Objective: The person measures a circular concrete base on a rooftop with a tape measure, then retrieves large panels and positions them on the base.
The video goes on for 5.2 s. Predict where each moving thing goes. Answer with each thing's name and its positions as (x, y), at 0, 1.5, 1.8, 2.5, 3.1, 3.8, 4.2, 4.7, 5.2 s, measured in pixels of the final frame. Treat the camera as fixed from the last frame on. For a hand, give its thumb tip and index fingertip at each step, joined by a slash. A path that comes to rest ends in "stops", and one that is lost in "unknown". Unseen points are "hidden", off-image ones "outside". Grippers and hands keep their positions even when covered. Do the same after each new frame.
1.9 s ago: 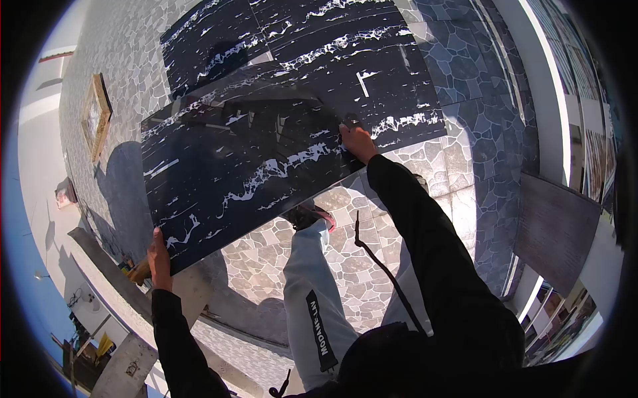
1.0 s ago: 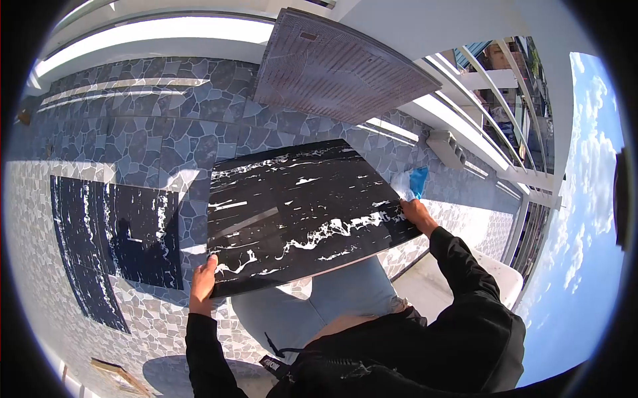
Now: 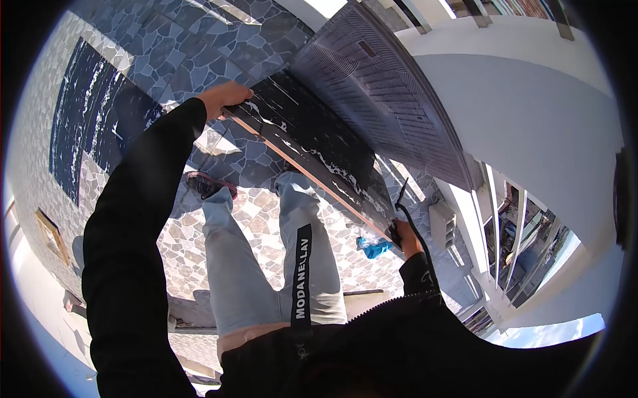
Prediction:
black marble-patterned tile: (314, 144) (359, 89) stops
black marble-patterned tile: (67, 157) (67, 157) (67, 157) (67, 157) (67, 157) (67, 157) (74, 172) stops
left hand: (252, 93)/(246, 105) (251, 152)/(255, 157) (201, 227)/(206, 228) (169, 285)/(171, 281) (122, 283)/(125, 281) (74, 216)/(75, 214) (74, 200)/(75, 204) stops
right hand: (395, 216)/(392, 226) (465, 186)/(457, 189) (368, 207)/(371, 209) (171, 149)/(179, 152) (91, 221)/(95, 219) (75, 168)/(78, 164) (78, 163)/(79, 155) (79, 166)/(78, 160) (75, 159)/(82, 159)

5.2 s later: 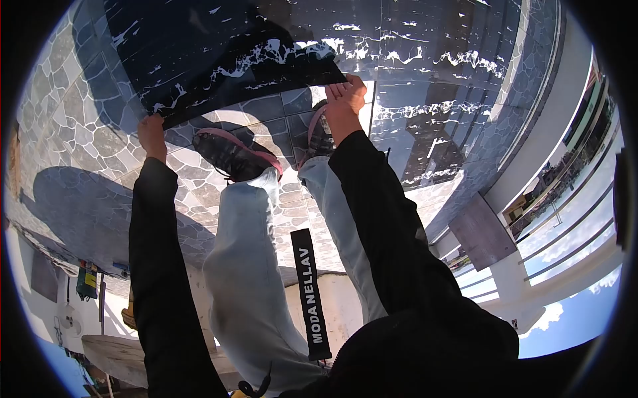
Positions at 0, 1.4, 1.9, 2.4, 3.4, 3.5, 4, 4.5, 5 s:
black marble-patterned tile: (224, 45) (238, 9) (233, 44) (289, 234) (429, 296) (433, 295) (460, 276) (466, 250) (468, 242)
left hand: (158, 114)/(158, 115) (151, 103)/(138, 108) (140, 133)/(146, 136) (130, 378)/(136, 358) (467, 341)/(459, 340) (470, 333)/(463, 331) (489, 293)/(485, 291) (492, 256)/(490, 256) (495, 248)/(493, 250)
right hand: (352, 73)/(343, 80) outside outside/(373, 6) (530, 222)/(514, 207) (419, 318)/(414, 315) (423, 313)/(417, 312) (443, 295)/(438, 295) (449, 274)/(449, 273) (452, 267)/(451, 266)

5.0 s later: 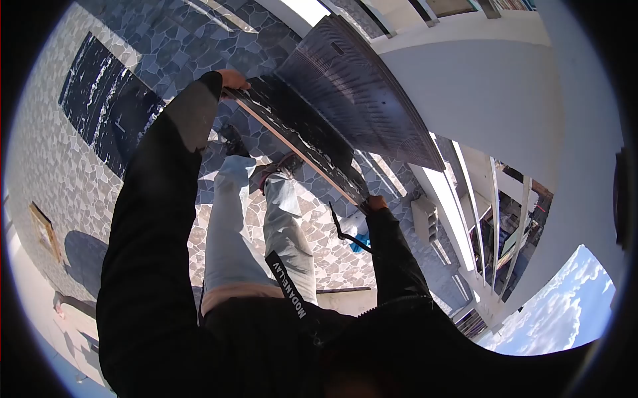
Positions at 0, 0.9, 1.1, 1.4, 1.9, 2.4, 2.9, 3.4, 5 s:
black marble-patterned tile: (302, 134) (340, 122) (346, 116) (361, 102) (346, 93) stops
left hand: (250, 84)/(243, 90) (279, 65)/(283, 59) (295, 46)/(297, 46) (308, 22)/(311, 33) (239, 127)/(241, 132) (180, 276)/(180, 273) (128, 255)/(131, 248) (161, 267)/(165, 264) (81, 39)/(85, 33)
right hand: (363, 202)/(367, 202) (397, 188)/(397, 190) (410, 184)/(408, 182) (429, 170)/(423, 170) (432, 158)/(426, 158) (330, 195)/(331, 196) (266, 135)/(272, 139) (174, 22)/(181, 27) unknown

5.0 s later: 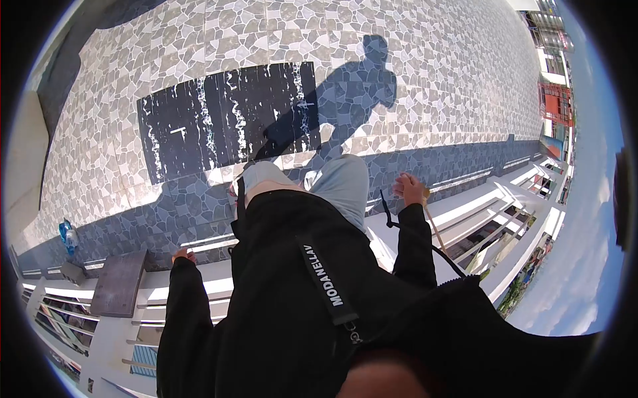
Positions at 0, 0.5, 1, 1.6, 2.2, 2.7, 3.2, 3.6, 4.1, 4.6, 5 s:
black marble-patterned tile: (269, 109) (269, 109) (269, 109) (285, 112) (286, 111) (274, 99) (254, 106) (250, 111) (236, 121) (164, 194) (119, 243)
left hand: (183, 243)/(185, 246) (266, 169)/(266, 169) (322, 150)/(323, 150) (311, 146)/(308, 153) (311, 157)/(313, 160) (285, 167)/(293, 165) (264, 173)/(274, 175) (251, 171)/(263, 169) (259, 184)/(271, 183) (205, 256)/(212, 252) (153, 302)/(157, 296)
right hand: (401, 179)/(398, 177) (423, 157)/(421, 161) (362, 77)/(363, 79) (305, 68)/(302, 61) (309, 60)/(311, 58) (285, 41)/(286, 41) (259, 42)/(264, 40) (262, 41)/(266, 40) (241, 30)/(250, 22) (122, 126)/(123, 102) (67, 192)/(64, 171)

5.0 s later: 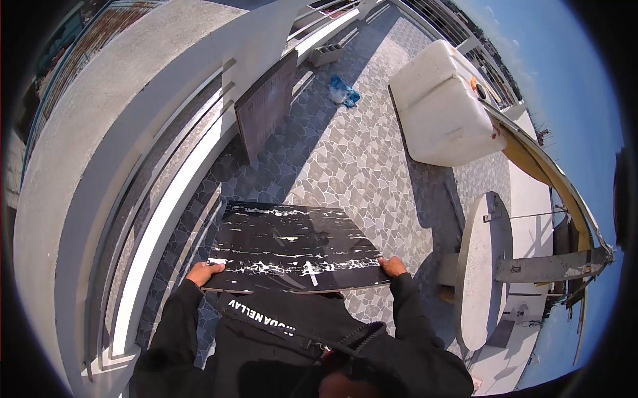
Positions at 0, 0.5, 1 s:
black marble-patterned tile: (291, 245) (325, 146) (308, 118)
left hand: (223, 267)/(223, 270) (279, 177)/(282, 181) (288, 148)/(289, 150)
right hand: (379, 258)/(390, 265) (380, 134)/(388, 138) (345, 86)/(350, 85)

